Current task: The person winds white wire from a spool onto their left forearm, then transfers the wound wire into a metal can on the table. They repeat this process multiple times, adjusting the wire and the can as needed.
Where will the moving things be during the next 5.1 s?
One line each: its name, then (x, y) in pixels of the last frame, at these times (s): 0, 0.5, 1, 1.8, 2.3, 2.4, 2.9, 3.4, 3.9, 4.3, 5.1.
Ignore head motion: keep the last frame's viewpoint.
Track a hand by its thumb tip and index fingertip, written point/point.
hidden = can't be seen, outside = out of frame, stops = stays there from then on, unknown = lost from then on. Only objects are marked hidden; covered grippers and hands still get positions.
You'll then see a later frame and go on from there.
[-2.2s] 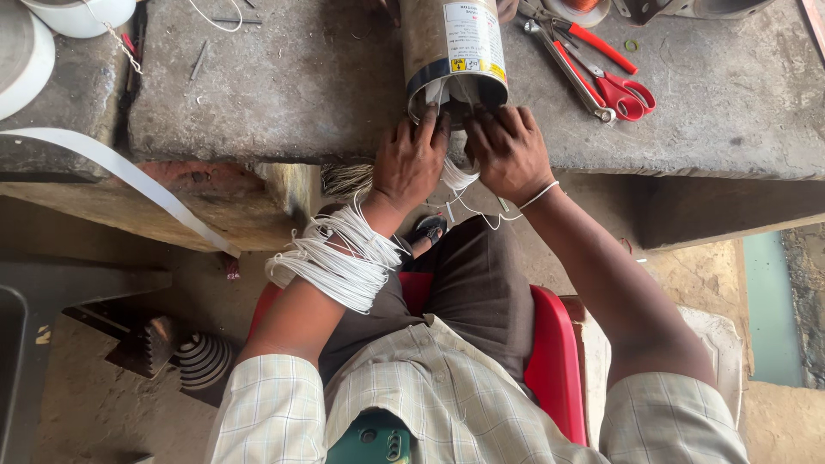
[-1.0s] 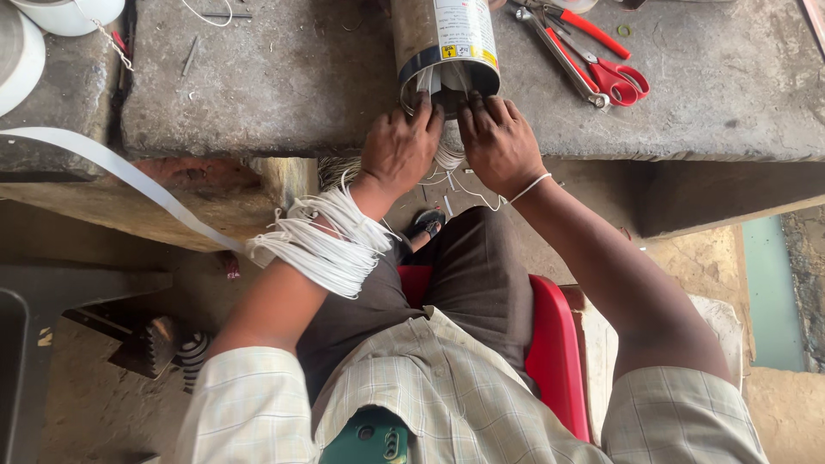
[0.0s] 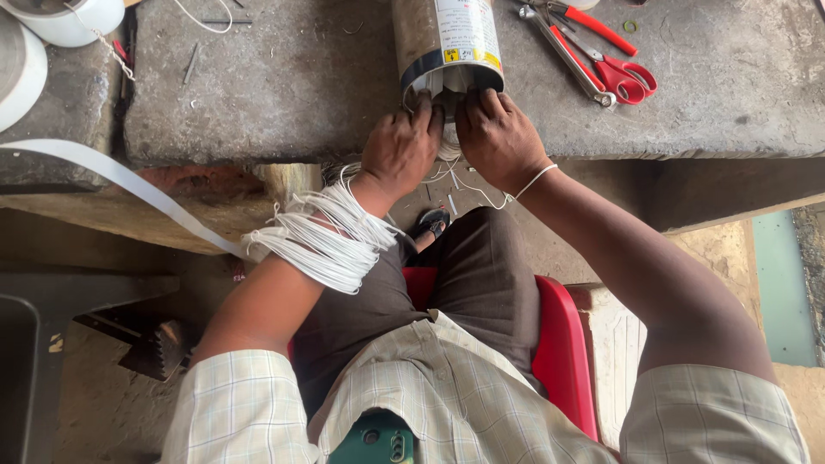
coil of white wire: (322, 237) (316, 227) (305, 222) (313, 228) (308, 224) (309, 226) (315, 231) (323, 223) (337, 221) (341, 211) (340, 213)
left hand: (431, 132)/(431, 104) (425, 127)/(422, 108) (419, 132)/(416, 121) (421, 129)/(418, 109) (423, 126)/(422, 112) (421, 124)/(419, 113) (421, 124)/(415, 113) (426, 117)/(427, 101) (432, 113)/(428, 109) (433, 105)/(430, 108) (428, 108)/(421, 113)
right hand: (470, 132)/(466, 105) (472, 128)/(468, 108) (467, 127)/(464, 111) (469, 130)/(463, 115) (467, 131)/(459, 113) (464, 127)/(456, 109) (464, 126)/(458, 110) (466, 124)/(462, 111) (466, 120)/(457, 97) (467, 114)/(461, 101) (467, 104)/(461, 96)

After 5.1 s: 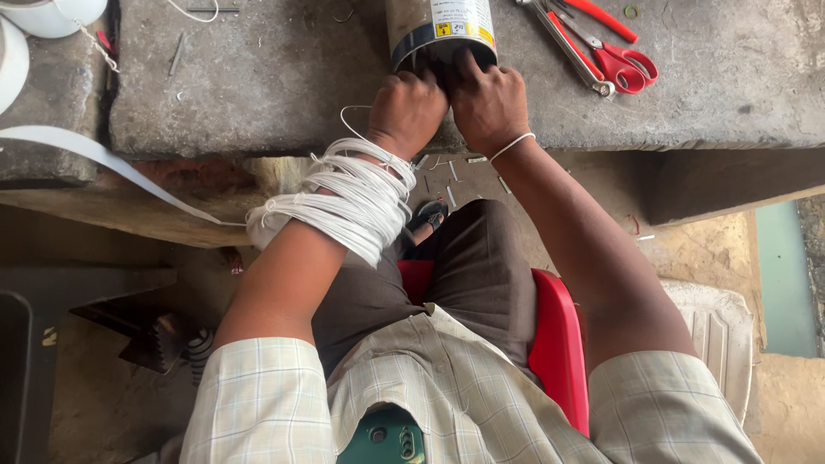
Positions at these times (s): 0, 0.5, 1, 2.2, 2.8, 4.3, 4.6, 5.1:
metal cylinder with label: (442, 34) (442, 34) (442, 34) (442, 34) (442, 34) (434, 10) (438, 7) (443, 12)
coil of white wire: (335, 206) (345, 226) (343, 210) (372, 217) (356, 209) (381, 207) (381, 206) (367, 210)
left hand: (424, 98)/(416, 104) (463, 109)/(478, 96) (451, 90)/(463, 87) (450, 89)/(448, 68) (438, 87)/(445, 59) (454, 80)/(470, 55) (455, 82)/(466, 65) (452, 89)/(459, 72)
right hand: (463, 94)/(457, 86) (470, 137)/(474, 114) (459, 140)/(459, 115) (463, 84)/(463, 81) (456, 76)/(461, 77) outside outside (494, 68)/(486, 62)

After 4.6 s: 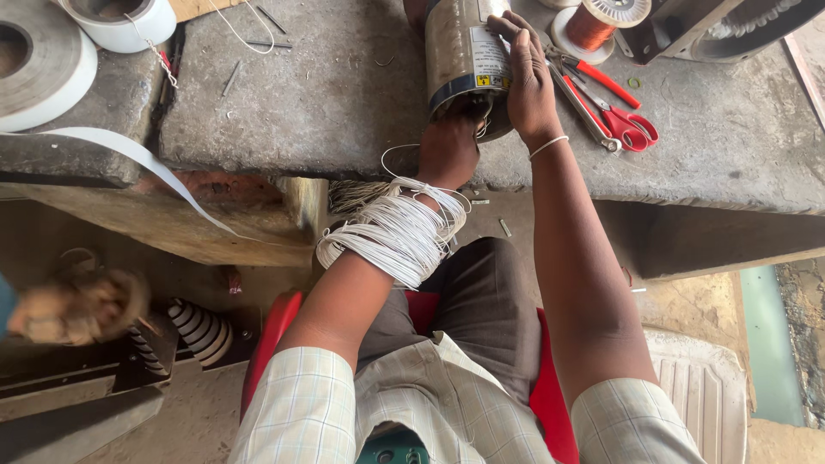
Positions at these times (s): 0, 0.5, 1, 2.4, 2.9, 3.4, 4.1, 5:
metal cylinder with label: (469, 62) (472, 66) (472, 66) (472, 66) (472, 66) (472, 66) (470, 74) (481, 74)
coil of white wire: (392, 236) (379, 238) (365, 217) (353, 214) (352, 210) (365, 220) (378, 258) (396, 253)
left hand: (472, 128)/(484, 114) (470, 133)/(477, 119) (462, 117)/(456, 124) (458, 128)/(450, 125) (455, 123)/(451, 102) (455, 133)/(453, 116) (475, 149)/(474, 114) (486, 140)/(487, 115)
right hand: (526, 37)/(494, 24) (514, 118)/(508, 112) (485, 125)/(484, 126) (486, 122)/(480, 118) (481, 122)/(480, 123) (480, 127)/(480, 123) (589, 68)/(596, 70) (569, 147)/(570, 137)

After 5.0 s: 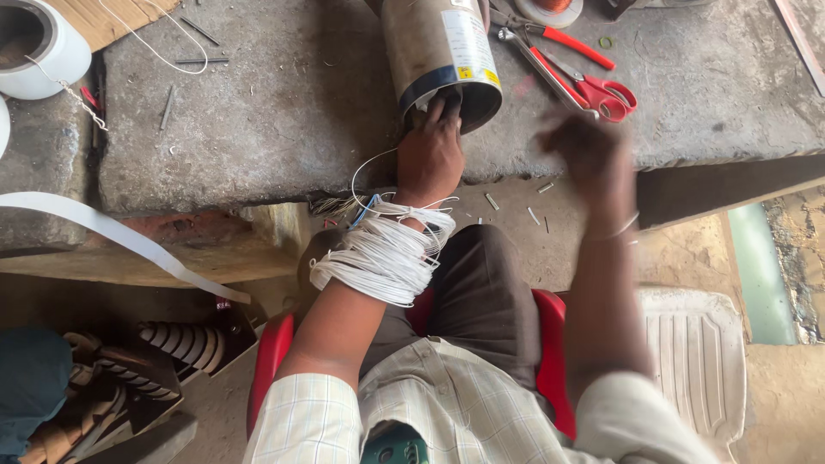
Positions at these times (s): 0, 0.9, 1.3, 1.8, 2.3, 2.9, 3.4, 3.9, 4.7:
coil of white wire: (383, 255) (383, 237) (378, 237) (374, 248) (373, 245) (384, 234) (384, 232) (382, 232) (375, 241)
thin metal rod: hidden hidden hidden hidden (496, 138) (460, 107) (461, 117) (457, 116) hidden
left hand: (458, 125)/(455, 97) (461, 123)/(456, 89) (462, 114)/(457, 83) (448, 114)/(446, 93) (451, 116)/(451, 93) (462, 112)/(461, 89) (452, 108)/(457, 98) (449, 111)/(451, 114) (444, 119)/(444, 109)
right hand: (545, 123)/(545, 112) (470, 108)/(470, 105) (525, 140)/(525, 126) (495, 49)/(499, 28) (503, 148)/(508, 135) (468, 101)/(473, 100) (473, 107)/(469, 99) (469, 95)/(475, 85) (469, 129)/(457, 92)

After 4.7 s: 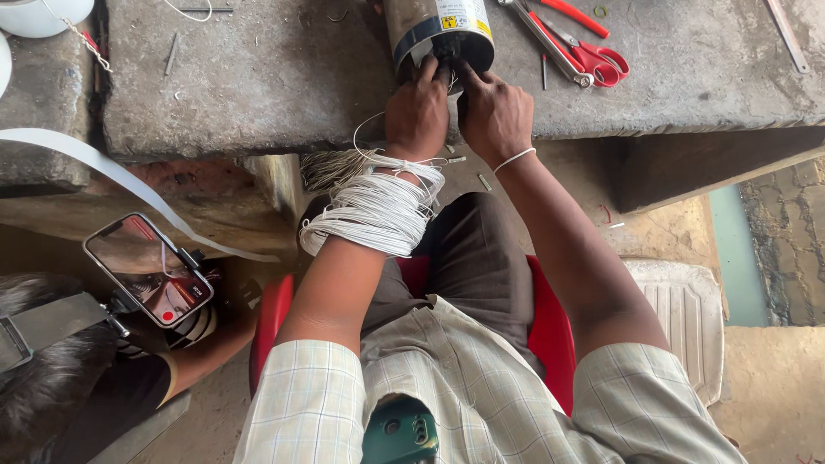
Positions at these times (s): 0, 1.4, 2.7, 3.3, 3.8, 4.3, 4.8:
coil of white wire: (373, 209) (356, 228) (375, 239) (376, 240) (363, 257) (330, 218) (306, 218)
left hand: (442, 87)/(442, 77) (417, 78)/(422, 54) (486, 138)/(504, 116) (483, 130)/(488, 117) (434, 103)/(434, 96) (401, 91)/(402, 88) (377, 100)/(396, 57)
right hand: (468, 96)/(457, 57) (457, 84)/(455, 72) (510, 140)/(508, 131) (597, 77)/(599, 73) (449, 113)/(446, 109) (434, 73)/(433, 52) (425, 79)/(429, 63)

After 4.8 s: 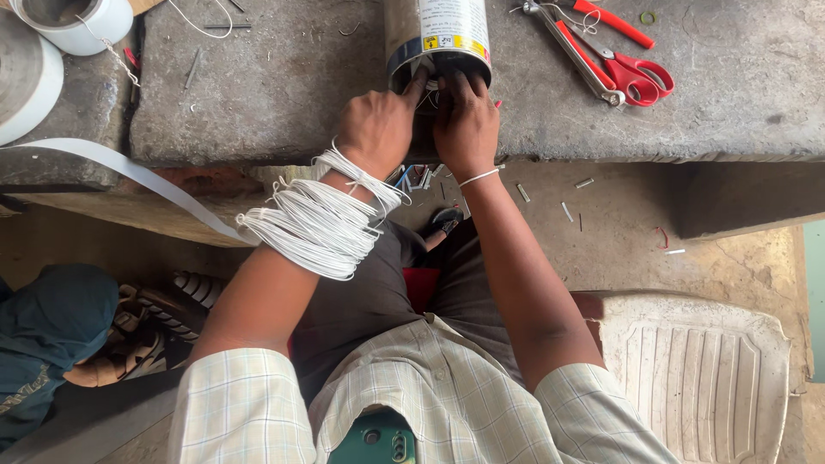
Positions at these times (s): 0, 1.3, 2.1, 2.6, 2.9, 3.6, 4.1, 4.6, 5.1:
coil of white wire: (321, 222) (319, 227) (360, 228) (365, 229) (359, 233) (361, 231) stops
left hand: (399, 109)/(419, 66) (395, 110)/(415, 66) (392, 42)/(409, 22) (381, 61)/(398, 34) (384, 69)/(397, 40) (376, 69)/(391, 42) (381, 70)/(394, 41) (385, 64)/(395, 36) (398, 82)/(401, 45)
right hand: (446, 89)/(451, 73) (441, 92)/(436, 74) (423, 93)/(420, 78) (422, 90)/(424, 72) (425, 117)/(424, 78) (415, 118)/(426, 64) (423, 106)/(421, 75) (429, 106)/(427, 73) (571, 67)/(577, 56)

